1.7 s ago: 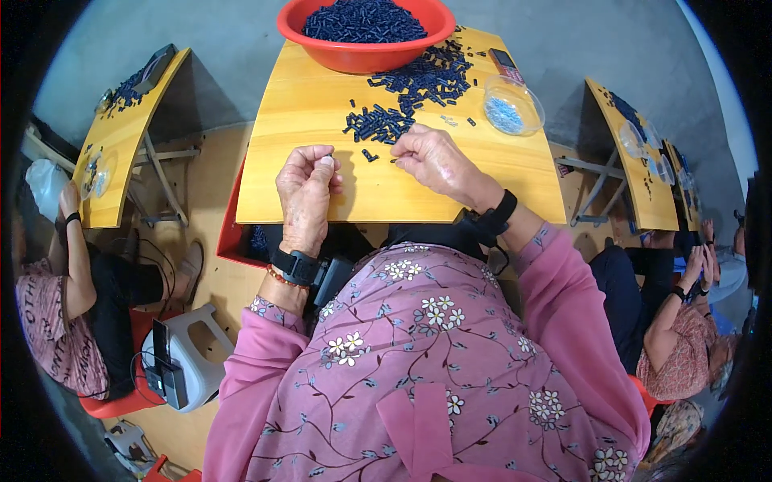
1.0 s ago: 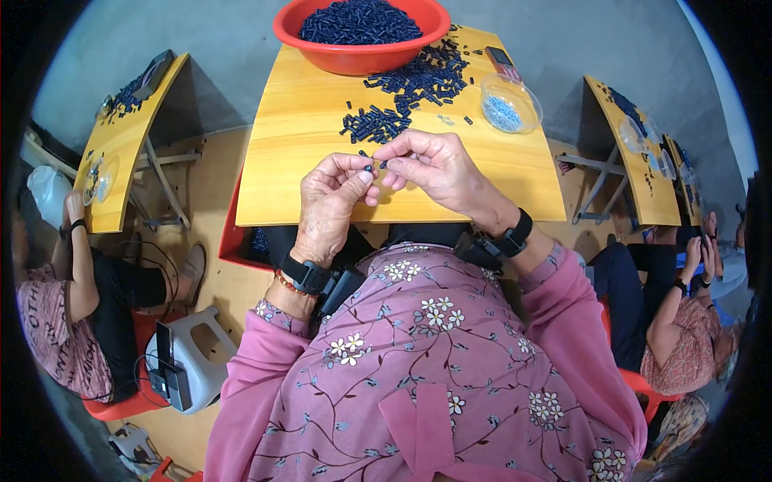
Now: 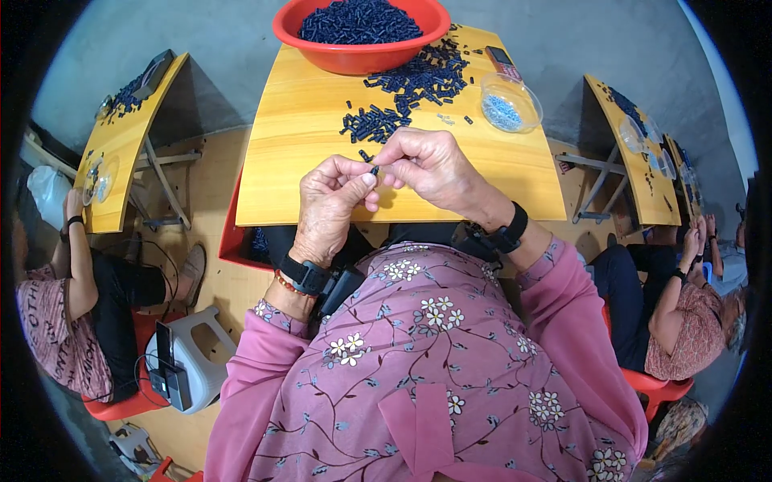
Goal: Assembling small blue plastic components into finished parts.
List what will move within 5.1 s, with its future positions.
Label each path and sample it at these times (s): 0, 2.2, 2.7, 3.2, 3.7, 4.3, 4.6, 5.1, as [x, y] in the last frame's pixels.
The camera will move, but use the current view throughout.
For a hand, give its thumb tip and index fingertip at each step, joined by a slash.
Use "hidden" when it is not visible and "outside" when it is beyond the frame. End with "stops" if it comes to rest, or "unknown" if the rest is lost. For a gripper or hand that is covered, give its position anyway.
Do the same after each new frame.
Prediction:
dark blue plastic tube: [374, 171] [380, 175] [376, 175] [371, 175] [202, 176] hidden hidden hidden
left hand: [370, 176]/[368, 172] [371, 178]/[378, 181] [373, 182]/[377, 187] [365, 178]/[365, 183] [208, 175]/[199, 178] [263, 149]/[263, 142] [348, 167]/[354, 170] [317, 164]/[322, 158]
right hand: [391, 163]/[383, 166] [381, 191]/[373, 169] [381, 200]/[387, 185] [381, 200]/[378, 186] [382, 144]/[384, 142] [358, 145]/[366, 145] [365, 176]/[366, 171] [451, 127]/[445, 121]

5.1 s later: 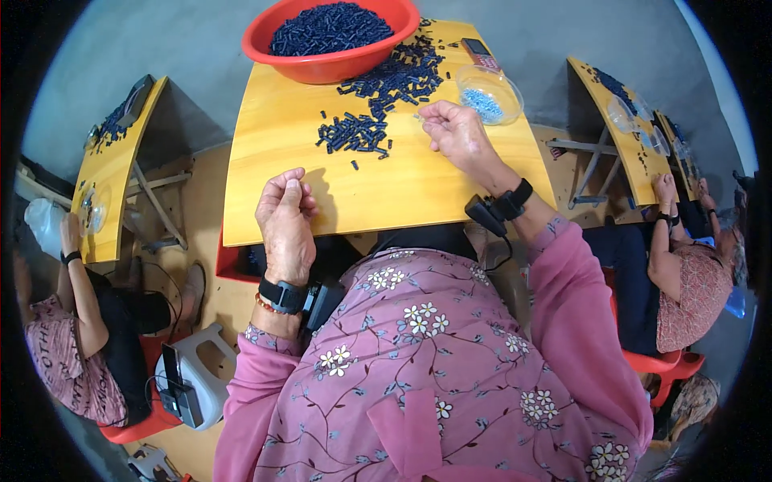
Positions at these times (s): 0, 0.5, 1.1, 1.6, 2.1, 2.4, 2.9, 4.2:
dark blue plastic tube: hidden hidden [320, 179] [340, 180] [331, 178] stops
left hand: [295, 179]/[300, 173] [307, 180]/[304, 180] [320, 181]/[318, 175] [339, 185]/[337, 176] [329, 182]/[331, 174] [316, 179]/[317, 171] [316, 182]/[317, 178] [328, 186]/[322, 183]
right hand: [429, 126]/[422, 121] [401, 109]/[403, 108] [390, 134]/[393, 133] [367, 168]/[362, 164] [360, 171]/[351, 166] [357, 167]/[350, 162] [344, 173]/[338, 169] [379, 152]/[373, 148]

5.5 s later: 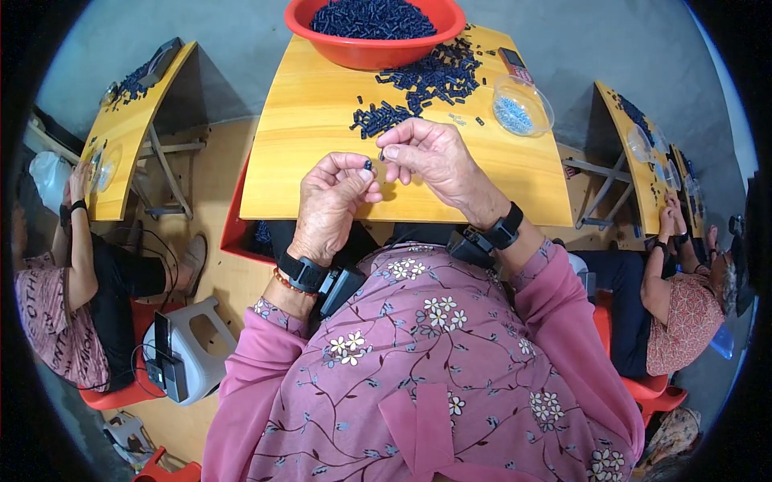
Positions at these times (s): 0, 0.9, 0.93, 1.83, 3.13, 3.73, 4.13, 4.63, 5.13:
dark blue plastic tube: [368, 165] [370, 167] [370, 167] [370, 167] [368, 167] [370, 168] [368, 167] [374, 168] [385, 177]
left hand: [365, 171]/[364, 162] [367, 171]/[367, 165] [366, 170]/[368, 166] [370, 171]/[364, 164] [368, 171]/[363, 167] [360, 169]/[362, 166] [360, 168]/[361, 165] [361, 171]/[368, 173] [376, 179]/[382, 185]
right hand: [392, 152]/[383, 146] [381, 156]/[376, 149] [381, 155]/[375, 149] [381, 153]/[378, 151] [377, 157]/[373, 156] [380, 171]/[373, 168] [380, 163]/[376, 160] [374, 192]/[367, 157] [378, 199]/[376, 173]

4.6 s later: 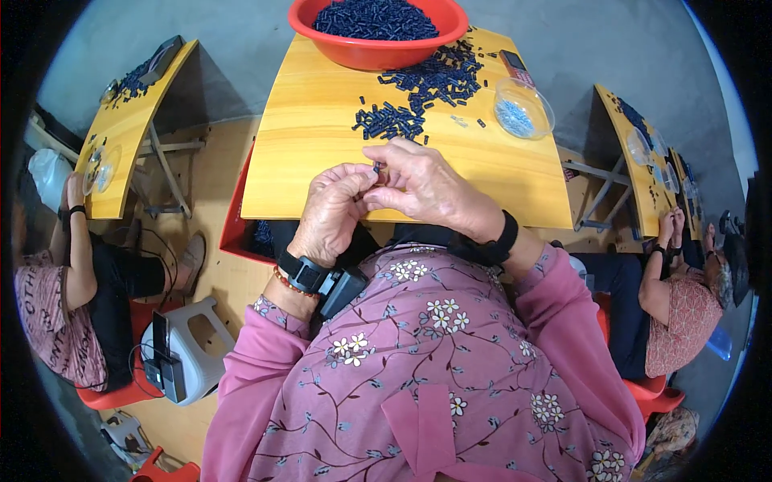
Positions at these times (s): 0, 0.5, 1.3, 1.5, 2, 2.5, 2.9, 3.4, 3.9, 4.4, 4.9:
dark blue plastic tube: [376, 169] [387, 177] [260, 152] [235, 149] hidden hidden hidden hidden hidden hidden hidden
dark blue plastic tube: hidden hidden hidden hidden hidden hidden hidden hidden hidden [408, 140] [387, 133]
small dark plastic insert: hidden hidden hidden [426, 140] [426, 140] [426, 140] [426, 140] [444, 147] [469, 128] stops
left hand: [363, 172]/[370, 173] [379, 179]/[384, 186] [348, 163]/[354, 168] [234, 148]/[226, 149] [213, 176]/[202, 176] [339, 140]/[344, 132] [404, 158]/[409, 149] [403, 151]/[410, 143] [400, 147]/[406, 142] [399, 145]/[403, 137] [395, 137]/[393, 131]
right hand: [377, 192]/[370, 158] [380, 200]/[378, 173] [395, 190]/[392, 169] [468, 136]/[463, 131] [473, 124]/[472, 125] [478, 136]/[478, 138] [457, 166]/[458, 159] [457, 166]/[450, 151] [485, 145]/[483, 133] [472, 139]/[469, 128] [424, 152]/[418, 145]

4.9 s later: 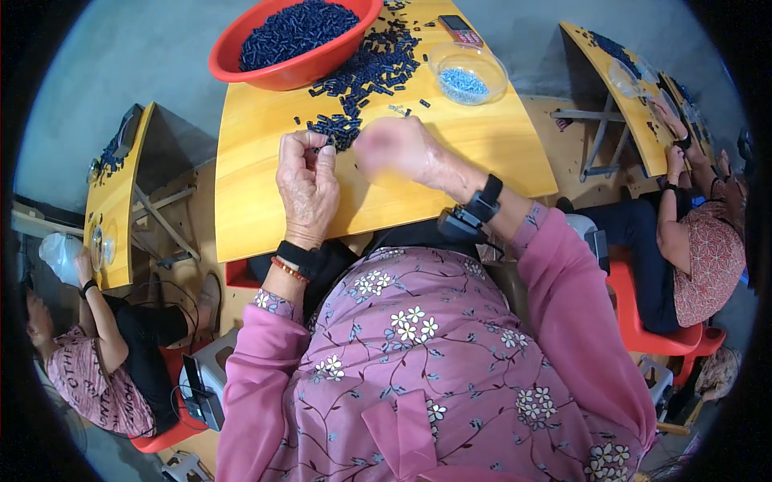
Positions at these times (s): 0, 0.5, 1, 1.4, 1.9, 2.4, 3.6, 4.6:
dark blue plastic tube: [317, 149] [320, 178] [330, 184] [336, 187] [340, 193] [338, 191] [331, 186] [332, 187]
small dark plastic insert: [408, 112] [408, 112] [408, 112] [408, 112] [408, 112] hidden [330, 173] [329, 180]
left hand: [327, 151]/[322, 146] [319, 183]/[314, 180] [325, 189]/[325, 183] [331, 191]/[328, 188] [336, 197]/[334, 196] [336, 194]/[335, 188] stops
right hand: [365, 154]/[359, 148] [378, 158]/[372, 153] [339, 172]/[330, 166] [341, 178]/[335, 172] [352, 194]/[345, 192] [404, 126]/[399, 122] [341, 171]/[338, 166] [340, 177]/[339, 175]

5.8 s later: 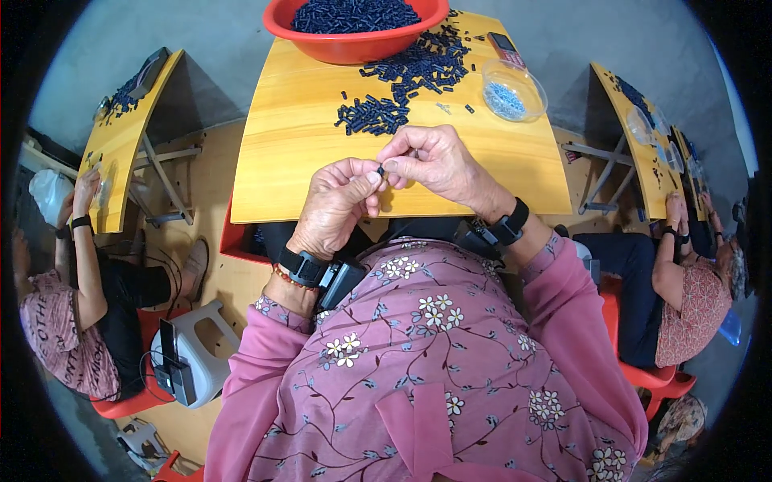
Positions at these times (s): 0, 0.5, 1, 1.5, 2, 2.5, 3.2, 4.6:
dark blue plastic tube: [380, 171] [372, 162] [376, 163] [373, 167] [263, 164] [185, 167] hidden hidden
dark blue plastic tube: [469, 108] [469, 108] [469, 108] [469, 108] [469, 108] [450, 116] [418, 130] [357, 160]
left hand: [375, 173]/[380, 172] [368, 169]/[371, 170] [370, 169]/[376, 174] [367, 169]/[376, 178] [373, 176]/[378, 186] [188, 166]/[183, 173] [232, 147]/[225, 139] [350, 162]/[347, 156]
right hand: [389, 162]/[384, 161] [383, 179]/[377, 149] [379, 179]/[374, 158] [377, 188]/[379, 172] [381, 196]/[394, 183] [475, 115]/[470, 110] [422, 137]/[416, 127] [455, 113]/[459, 114]

